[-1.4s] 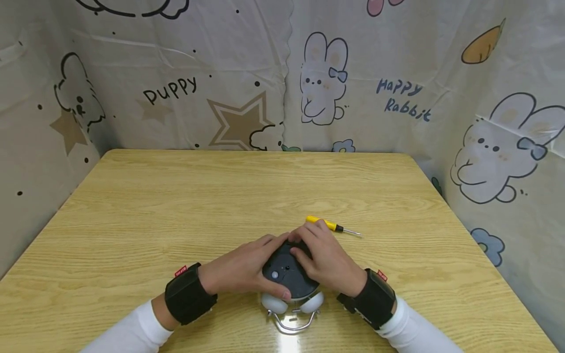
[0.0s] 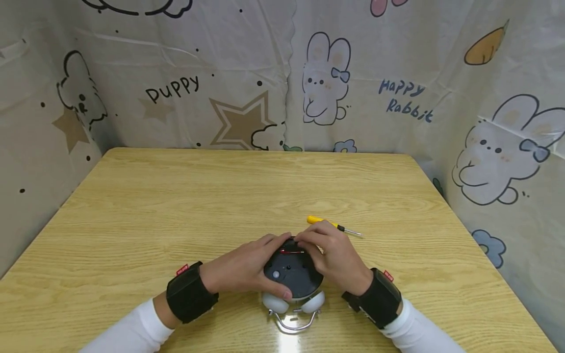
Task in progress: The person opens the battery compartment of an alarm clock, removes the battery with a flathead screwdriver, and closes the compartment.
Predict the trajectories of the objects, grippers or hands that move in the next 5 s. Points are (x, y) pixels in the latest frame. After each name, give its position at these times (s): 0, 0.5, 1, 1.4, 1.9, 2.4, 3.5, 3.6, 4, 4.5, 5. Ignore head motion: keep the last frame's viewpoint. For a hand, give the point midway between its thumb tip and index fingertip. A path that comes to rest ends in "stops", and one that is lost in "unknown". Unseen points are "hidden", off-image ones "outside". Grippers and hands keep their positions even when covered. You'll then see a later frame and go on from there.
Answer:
black battery cover: (295, 243) (311, 236) (319, 231) (324, 235) (327, 240) (329, 243) (330, 248) stops
right hand: (290, 241) (305, 230) (314, 225) (317, 228) (319, 232) (320, 235) (323, 242) (324, 241) (322, 232) (322, 223) (317, 221)

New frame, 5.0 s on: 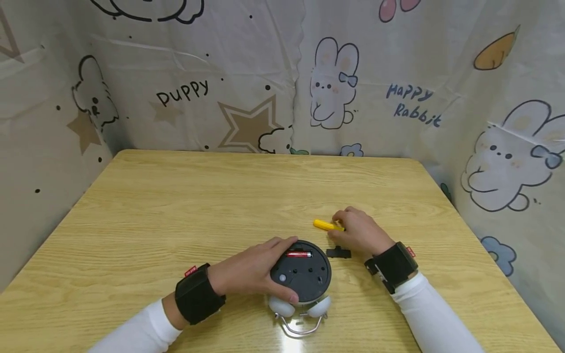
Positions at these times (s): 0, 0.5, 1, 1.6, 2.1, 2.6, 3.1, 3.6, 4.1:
yellow-handled flathead screwdriver: (336, 228) (335, 227) (338, 223) (346, 211) (355, 202) (359, 202) (364, 207) (359, 210) (352, 216)
right hand: (323, 225) (325, 227) (327, 225) (333, 211) (337, 200) (336, 195) (356, 195) (351, 200) (345, 206)

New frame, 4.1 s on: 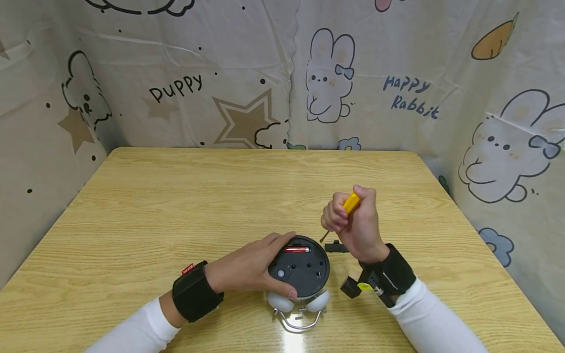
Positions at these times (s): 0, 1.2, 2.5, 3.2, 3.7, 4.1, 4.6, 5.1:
yellow-handled flathead screwdriver: (343, 213) (333, 223) (335, 227) (338, 230) stops
right hand: (342, 201) (331, 209) (334, 216) (341, 216) stops

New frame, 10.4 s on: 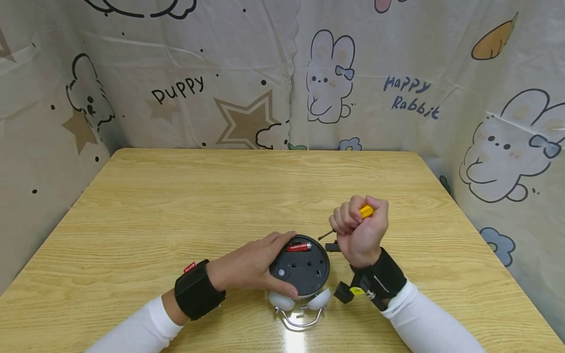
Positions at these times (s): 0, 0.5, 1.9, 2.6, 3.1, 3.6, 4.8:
yellow-handled flathead screwdriver: (349, 222) (359, 211) (360, 209) (353, 216) (355, 218) (354, 223) (358, 227)
right hand: (353, 209) (360, 198) (349, 180) (337, 189) (337, 194) (338, 202) (332, 206)

